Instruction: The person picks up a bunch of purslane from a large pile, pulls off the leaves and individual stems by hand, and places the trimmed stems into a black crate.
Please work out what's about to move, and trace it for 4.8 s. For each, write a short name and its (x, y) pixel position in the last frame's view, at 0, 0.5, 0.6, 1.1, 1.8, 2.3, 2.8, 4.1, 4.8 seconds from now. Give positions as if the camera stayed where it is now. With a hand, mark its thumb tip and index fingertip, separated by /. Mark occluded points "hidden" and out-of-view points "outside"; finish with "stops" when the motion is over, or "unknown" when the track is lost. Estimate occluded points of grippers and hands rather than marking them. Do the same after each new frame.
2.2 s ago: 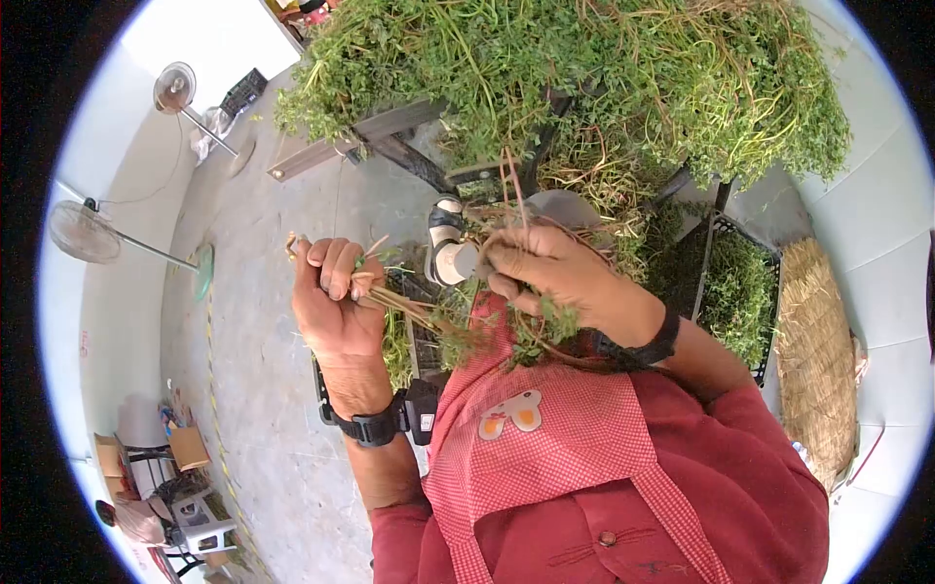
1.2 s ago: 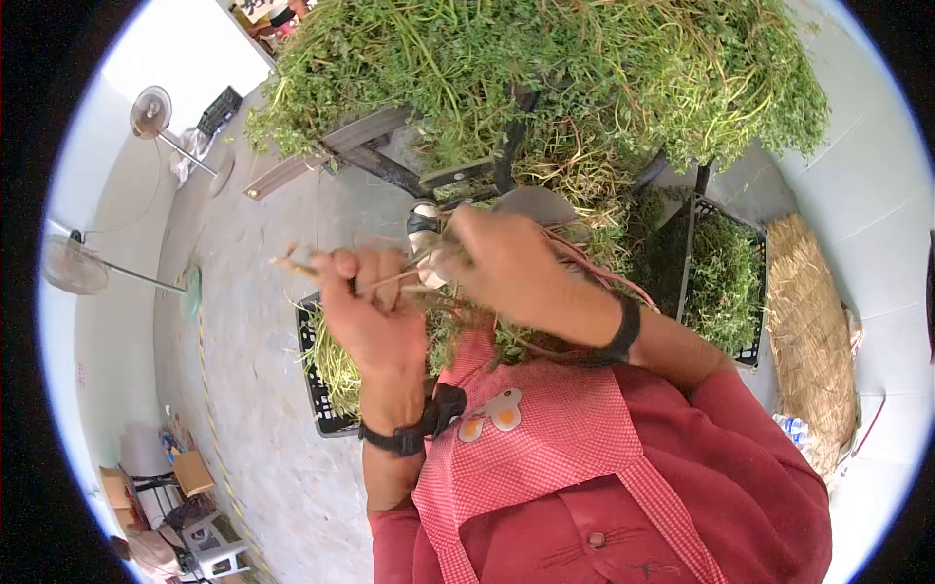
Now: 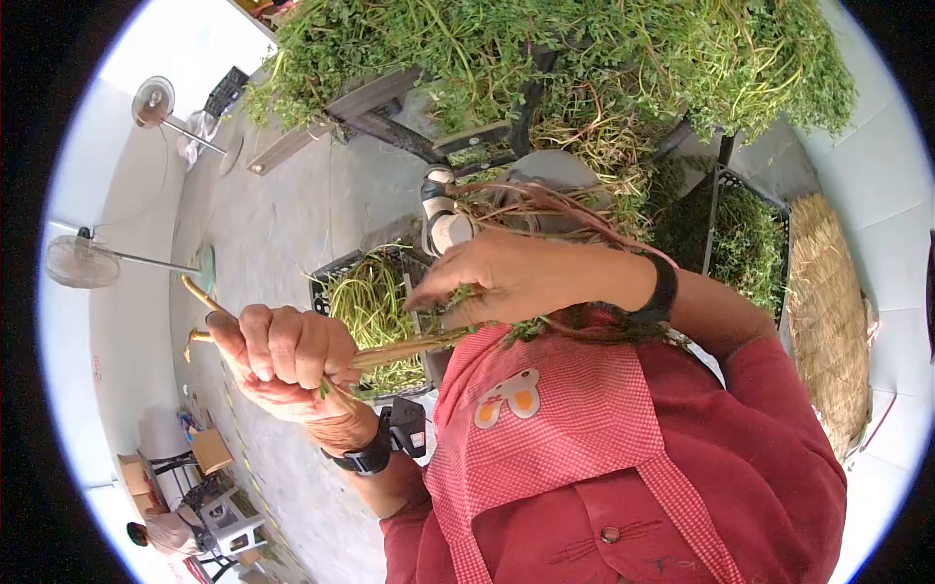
bunch of purslane stems: (368, 356) (393, 326) (392, 332) (379, 312) (373, 353) (393, 331) (360, 306) (347, 277) (341, 260)
left hand: (206, 316)/(260, 372) (273, 277)/(312, 324) (272, 276)/(306, 323) (270, 266)/(307, 310) (228, 290)/(270, 340) (271, 272)/(302, 321) (254, 275)/(277, 294) (215, 272)/(258, 268) (241, 257)/(286, 257)
right hand: (448, 323)/(422, 301) (463, 263)/(464, 242) (477, 219)/(482, 209) (442, 315)/(452, 316) (456, 337)/(441, 316) (460, 296)/(458, 277) (434, 284)/(436, 274) (465, 223)/(459, 232) (419, 279)/(423, 264)

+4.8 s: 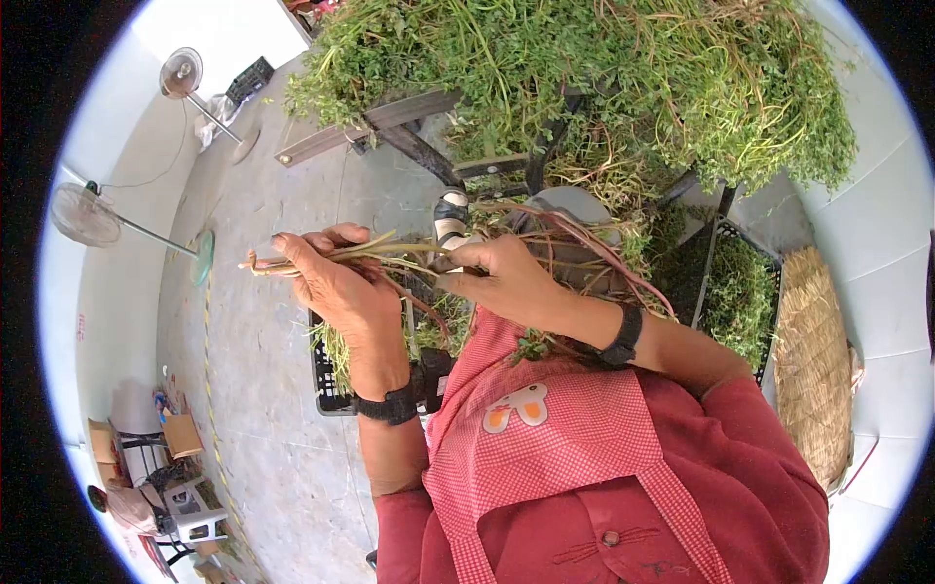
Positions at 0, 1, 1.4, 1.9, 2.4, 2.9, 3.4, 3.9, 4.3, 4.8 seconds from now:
bunch of purslane stems: (377, 255) (367, 256) (370, 247) (374, 251) (366, 267) (367, 249) (373, 254) (372, 268) (372, 261) (397, 256)
left hand: (281, 233)/(324, 243) (238, 256)/(270, 247) (235, 253)/(265, 251) (240, 248)/(265, 243) (230, 262)/(260, 271) (238, 253)/(259, 258) (260, 248)/(285, 255) (250, 255)/(265, 251) (254, 247)/(270, 251) (255, 242)/(278, 252)
right hand: (446, 286)/(449, 274) (514, 239)/(501, 252) (521, 231)/(508, 230) (504, 245)/(492, 228) (565, 161)/(565, 170) (536, 222)/(517, 223) (467, 258)/(459, 256) (561, 183)/(548, 196) (497, 291)/(499, 281) (553, 257)/(551, 254)

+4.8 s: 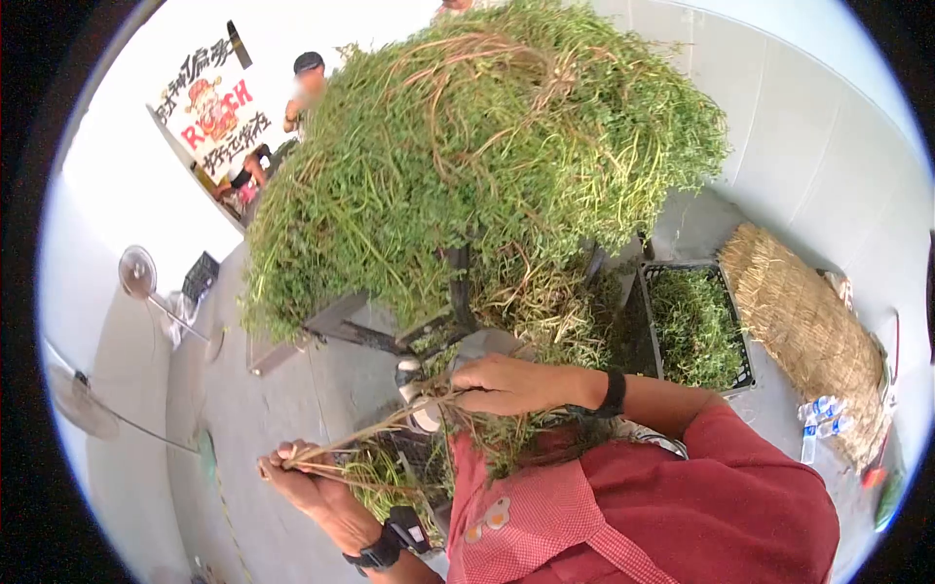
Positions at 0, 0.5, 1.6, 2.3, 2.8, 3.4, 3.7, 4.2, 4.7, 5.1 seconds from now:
bunch of purslane stems: (358, 441) (358, 446) (362, 473) (356, 459) (345, 451) (360, 472) (362, 470) (372, 475) (374, 475) (385, 471)
left hand: (259, 450)/(278, 454) (253, 455)/(277, 460) (278, 466)/(289, 482) (274, 471)/(285, 470) (271, 467)/(291, 459) (275, 465)/(309, 468) (296, 437)/(316, 443) (282, 452)/(314, 453) (278, 457)/(312, 459) (286, 466)/(323, 462)
right hand: (461, 407)/(467, 401) (484, 406)/(488, 403) (621, 290)/(629, 290) (649, 274)/(637, 270) (414, 469)/(402, 453) (443, 454)/(453, 463) (447, 449)/(457, 462) (454, 460)/(468, 468) (461, 450)/(463, 451) (445, 403)/(442, 409)

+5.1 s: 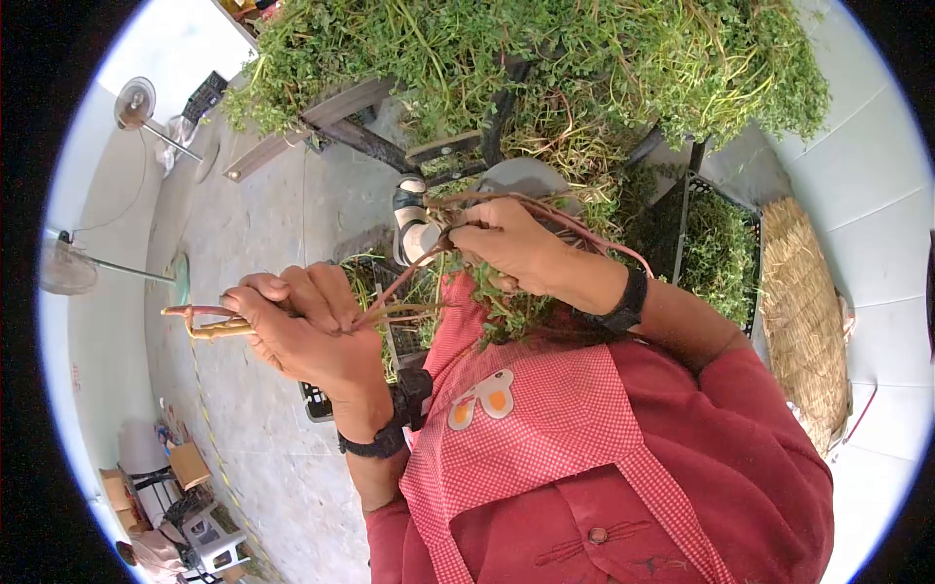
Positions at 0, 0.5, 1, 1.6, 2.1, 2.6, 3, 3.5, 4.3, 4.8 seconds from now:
bunch of purslane stems: (362, 314) (335, 322) (312, 329) (290, 334) (417, 261) (343, 273) (296, 282) (250, 292) hidden hidden
left hand: (217, 298)/(271, 294) (189, 314)/(235, 308) (168, 340)/(223, 340) (237, 281)/(268, 303) (435, 265)/(437, 289) (452, 327)/(448, 325) (456, 321)/(446, 317) (254, 298)/(249, 310) (245, 280)/(229, 268) (478, 310)/(450, 263)
right hand: (462, 232)/(454, 241) (462, 330)/(476, 333) (471, 307)/(488, 297) (730, 160)/(733, 156) (667, 211)/(665, 216) (595, 246)/(603, 223) (599, 243)/(606, 223) (598, 230)/(607, 215) (605, 232)/(608, 217) (599, 244)/(601, 220)

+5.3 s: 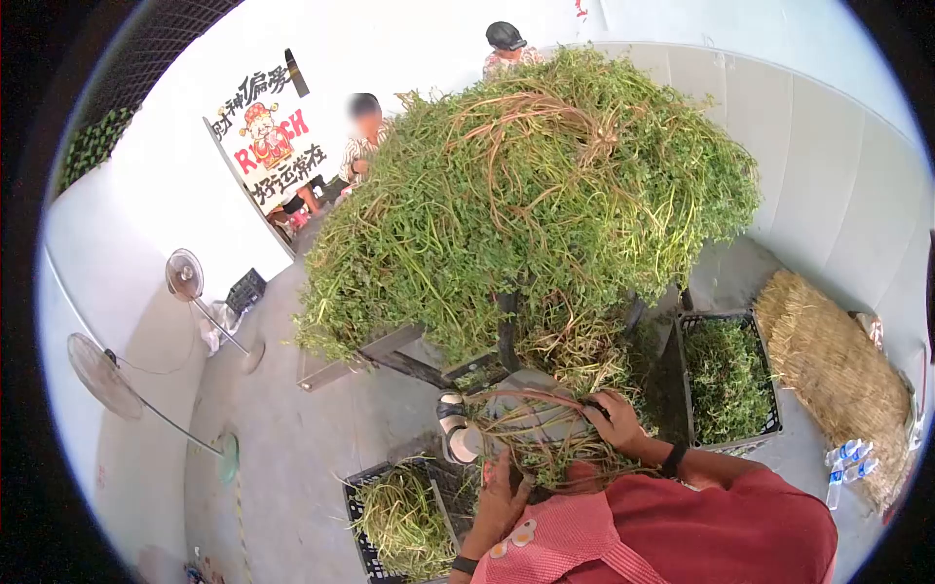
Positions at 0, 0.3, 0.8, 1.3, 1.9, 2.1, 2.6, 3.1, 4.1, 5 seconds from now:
long reddish branched purslane stem: (548, 396) (548, 396) (557, 399) (588, 314) (485, 337) (456, 435) (455, 451) (457, 453) (459, 455) (459, 469)
left hand: (530, 480)/(503, 450) (529, 479)/(501, 445) (530, 480)/(510, 448) (528, 481)/(512, 452) (460, 422)/(437, 388) (436, 421)/(430, 386) (403, 426)/(436, 388) (414, 429)/(455, 401) (366, 426)/(401, 446) (367, 425)/(411, 468)
right hand: (589, 411)/(588, 397) (589, 411)/(589, 397) (593, 411)/(591, 397) (622, 333)/(623, 324) (524, 367)/(517, 340) (492, 445)/(477, 425) (500, 415)/(487, 404) (481, 423)/(478, 411) (511, 425)/(502, 414) (483, 460)/(476, 454)

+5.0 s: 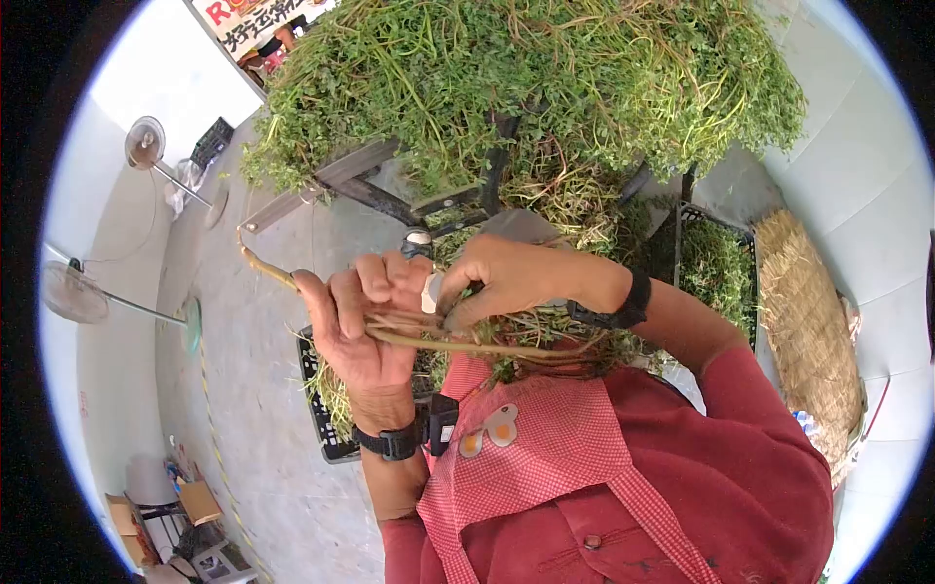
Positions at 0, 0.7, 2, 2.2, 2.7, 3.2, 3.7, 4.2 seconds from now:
long reddish branched purslane stem: (424, 336) (425, 318) (447, 326) (454, 332) (471, 320) (469, 323) (480, 330) (496, 330)
left hand: (296, 275)/(357, 344) (334, 273)/(392, 274) (359, 272)/(412, 302) (342, 280)/(389, 324) (330, 268)/(366, 319) (347, 266)/(387, 320) (344, 272)/(392, 333) (352, 269)/(396, 328)
right hand: (459, 329)/(449, 318) (499, 213)/(493, 192) (470, 269)/(459, 254) (495, 224)/(493, 216) (547, 226)/(527, 234) (515, 294)/(507, 294) (531, 233)/(522, 248) (578, 307)/(567, 328)

